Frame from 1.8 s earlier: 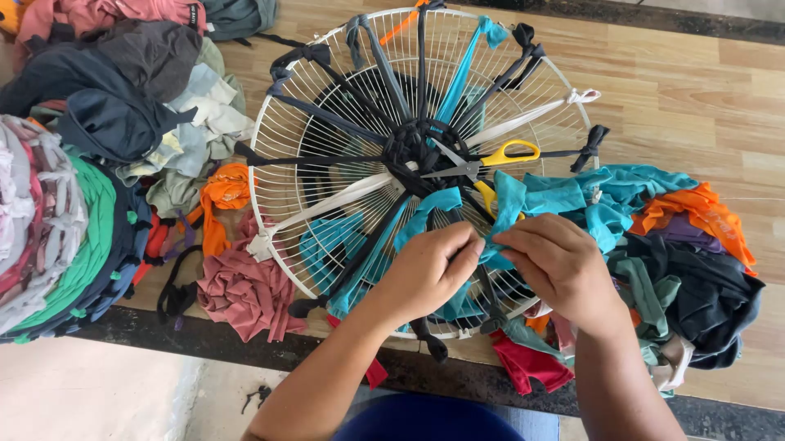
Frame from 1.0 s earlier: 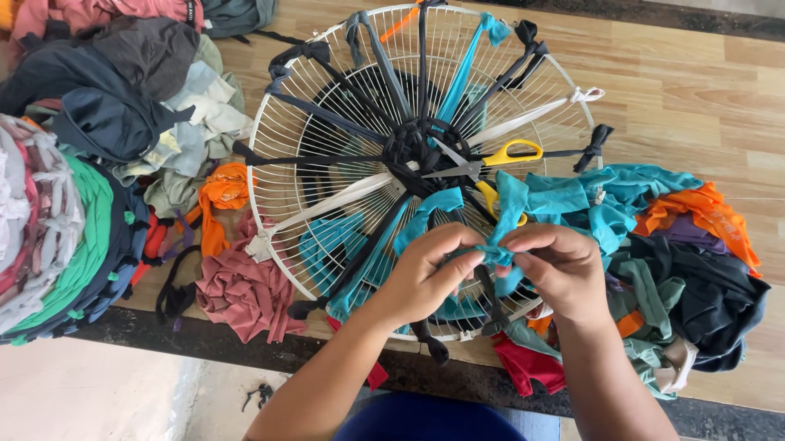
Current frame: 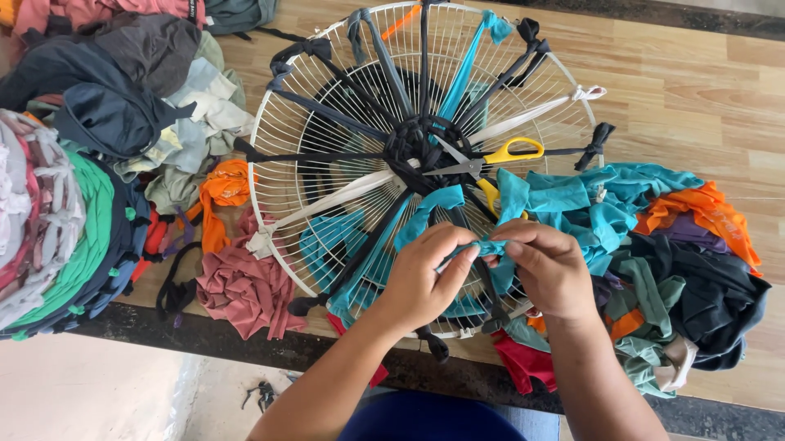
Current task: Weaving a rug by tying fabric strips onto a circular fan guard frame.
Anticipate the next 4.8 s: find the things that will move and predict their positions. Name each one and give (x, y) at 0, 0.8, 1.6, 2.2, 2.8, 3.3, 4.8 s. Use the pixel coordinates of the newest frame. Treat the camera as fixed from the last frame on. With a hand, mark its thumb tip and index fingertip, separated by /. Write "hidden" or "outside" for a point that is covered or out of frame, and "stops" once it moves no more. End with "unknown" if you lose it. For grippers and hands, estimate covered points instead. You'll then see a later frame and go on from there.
long teal fabric strip: (493, 243) (492, 247) (509, 238) (516, 227) (564, 193) (443, 230) (491, 218)
left hand: (477, 251)/(473, 247) (477, 244)/(477, 235) (508, 265)/(509, 245) (507, 298)/(527, 272) (484, 291)/(502, 249) (480, 263)/(453, 189) (472, 288)/(461, 216)
right hand: (511, 248)/(502, 239) (519, 232)/(497, 233) (475, 296)/(461, 247) (523, 252)/(525, 188) (576, 195)/(575, 168) (439, 269)/(427, 217) (495, 243)/(488, 226)

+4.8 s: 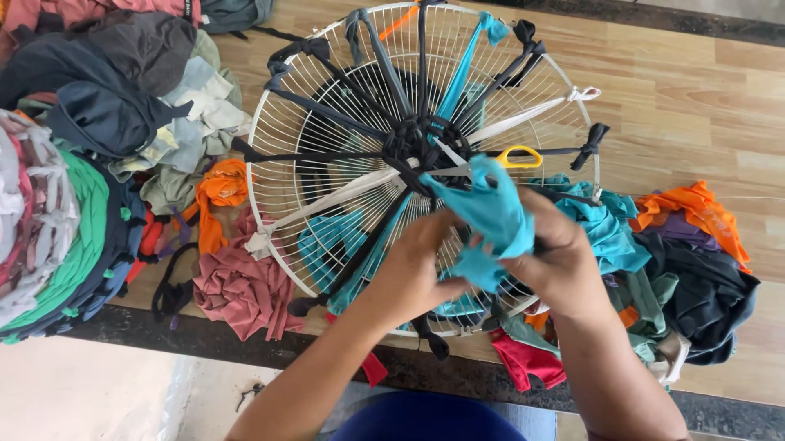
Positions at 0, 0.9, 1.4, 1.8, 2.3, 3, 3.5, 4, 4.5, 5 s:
white wire fan guard with fabric spokes: (422, 160) (422, 160) (422, 160) (422, 160) (422, 160) (422, 160) (422, 160) (427, 165) (429, 167) (438, 164)
yellow-handled scissors: (481, 165) (481, 165) (481, 165) (490, 174) (486, 181) (472, 150) (469, 165) stops
long teal fabric strip: (493, 218) (386, 244) (391, 255) (352, 230) (371, 228) (377, 268) (387, 231) (396, 228) (415, 239) (410, 231)
left hand: (473, 287)/(464, 216) (384, 249)/(386, 222) (400, 284)/(400, 206) (367, 236)/(367, 212) (376, 227)/(368, 208) (373, 251)/(375, 250) (397, 222)/(397, 224) (401, 244)/(409, 226) (403, 201)/(414, 206) (405, 211)/(409, 223)
right hand: (497, 243)/(491, 225) (423, 276)/(418, 247) (414, 257)/(403, 230) (453, 216)/(447, 178) (479, 183)/(483, 166) (435, 193)/(437, 174) (395, 262)/(404, 209) (408, 240)/(410, 222) (429, 247)/(409, 239) (415, 240)/(426, 212)

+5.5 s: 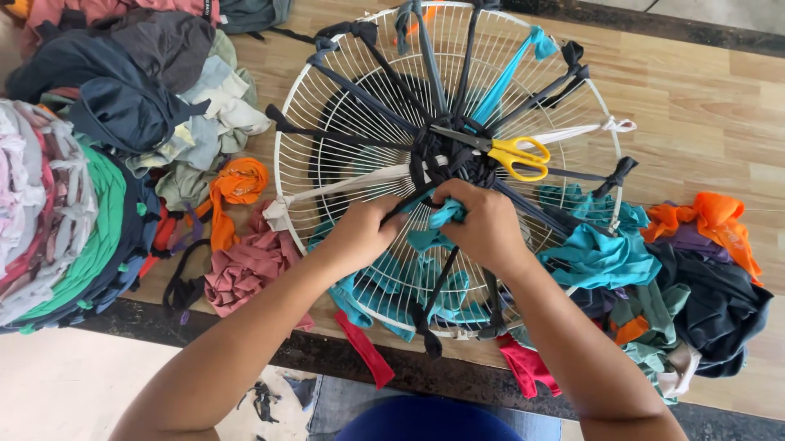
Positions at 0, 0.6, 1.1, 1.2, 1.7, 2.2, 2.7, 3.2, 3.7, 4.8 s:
white wire fan guard with fabric spokes: (450, 159) (445, 162) (443, 166) (443, 166) (447, 167) (429, 163) (429, 163) (435, 168) (422, 176) (420, 176)
long teal fabric strip: (439, 223) (488, 211) (470, 222) (475, 226) (435, 264) (446, 292) (452, 264) (463, 249) (459, 193) (450, 252)
left hand: (405, 219)/(404, 216) (390, 220)/(376, 223) (454, 264)/(482, 194) (447, 246)/(473, 195) (418, 263)/(427, 248) (441, 283)/(448, 259) (428, 252)/(432, 233) (394, 281)/(396, 277) (463, 274)/(451, 171) (436, 256)/(440, 238)
right hand: (442, 224)/(440, 200) (471, 197)/(471, 184) (464, 209)/(454, 165) (493, 220)/(465, 170) (461, 243)/(455, 215) (442, 235)/(437, 232) (454, 273)/(442, 219) (471, 253)/(459, 222) (458, 218)/(464, 205) (466, 242)/(448, 224)

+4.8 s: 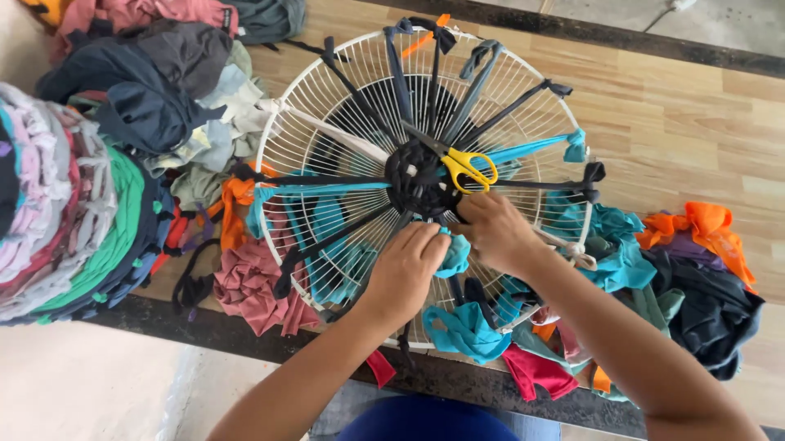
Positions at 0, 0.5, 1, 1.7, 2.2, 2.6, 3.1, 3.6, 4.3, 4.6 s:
yellow-handled scissors: (453, 158) (453, 158) (453, 158) (453, 158) (453, 158) (453, 158) (462, 185) (435, 159) stops
long teal fabric strip: (453, 254) (434, 260) (430, 258) (463, 242) (472, 239) (472, 249) (444, 291) (459, 270) (445, 254) (445, 252)
left hand: (439, 258)/(443, 240) (414, 260)/(425, 245) (414, 252)/(417, 246) (397, 257)/(406, 226) (401, 243)/(404, 219) (470, 281)/(461, 219) (431, 285)/(432, 271) (449, 286)/(449, 243) (434, 286)/(451, 264) (408, 277)/(427, 270)
right hand: (468, 246)/(451, 228) (443, 239)/(444, 222) (447, 278)/(434, 239) (464, 253)/(455, 224) (469, 243)/(461, 222) (465, 289)/(463, 200) (465, 232)/(449, 209) (468, 225)/(462, 216) (460, 233)/(466, 233) (442, 252)/(441, 239)

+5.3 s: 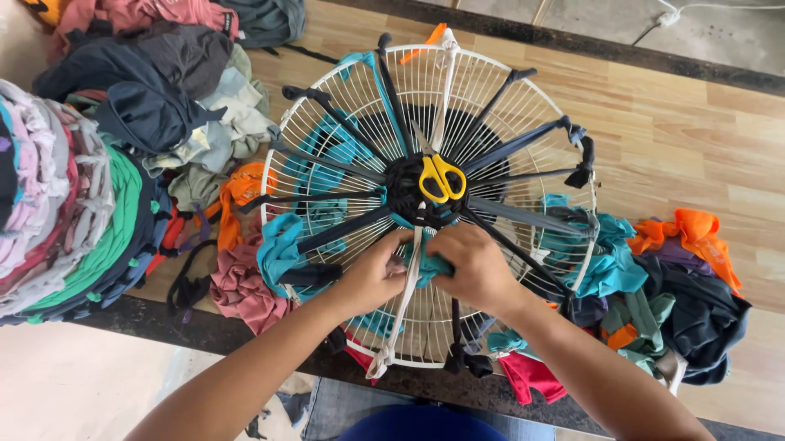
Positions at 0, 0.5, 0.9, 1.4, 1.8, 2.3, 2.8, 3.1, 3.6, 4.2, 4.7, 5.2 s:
long teal fabric strip: (429, 262) (452, 232) (468, 283) (458, 282) (465, 275) (462, 261) (471, 252) (473, 248) (486, 231) (472, 278) (483, 267) (495, 254)
left hand: (417, 273)/(418, 236) (447, 281)/(442, 202) (454, 281)/(467, 261) (436, 288)/(435, 277) (456, 277)/(460, 267) (456, 307)/(460, 263) (401, 292)/(387, 292) (442, 269)/(436, 243) (479, 258)/(464, 177) (458, 295)/(464, 261) (474, 274)/(481, 249) (468, 313)/(476, 261)
right hand: (434, 274)/(431, 250) (464, 232)/(456, 215) (474, 264)/(458, 255) (458, 259)/(443, 222) (459, 300)/(433, 231) (473, 258)/(460, 222) (494, 247)/(464, 231) (497, 250)/(477, 241) (512, 234)/(480, 189) (473, 308)/(454, 220) (472, 277)/(457, 229) (497, 265)/(490, 234)

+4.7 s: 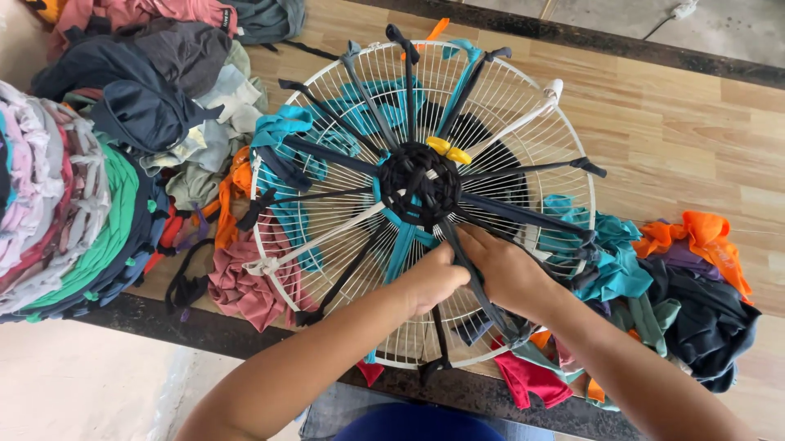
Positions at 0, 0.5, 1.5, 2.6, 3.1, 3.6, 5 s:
white wire fan guard with fabric spokes: (420, 187) (426, 191) (440, 186) stops
long teal fabric strip: (482, 268) (493, 255) (495, 250) (472, 300) (473, 291) (472, 299) (482, 255)
left hand: (473, 275)/(480, 250) (466, 315)/(474, 262) (484, 285)/(489, 201) (452, 299)/(457, 285) (451, 296)/(462, 263) (452, 303)/(472, 282) (476, 303)/(464, 223)
right hand: (471, 278)/(455, 229) (495, 267)/(489, 235) (503, 280)/(500, 186) (490, 285)/(467, 219) (471, 301)/(452, 260) (473, 250)/(466, 239) (492, 250)/(484, 214)

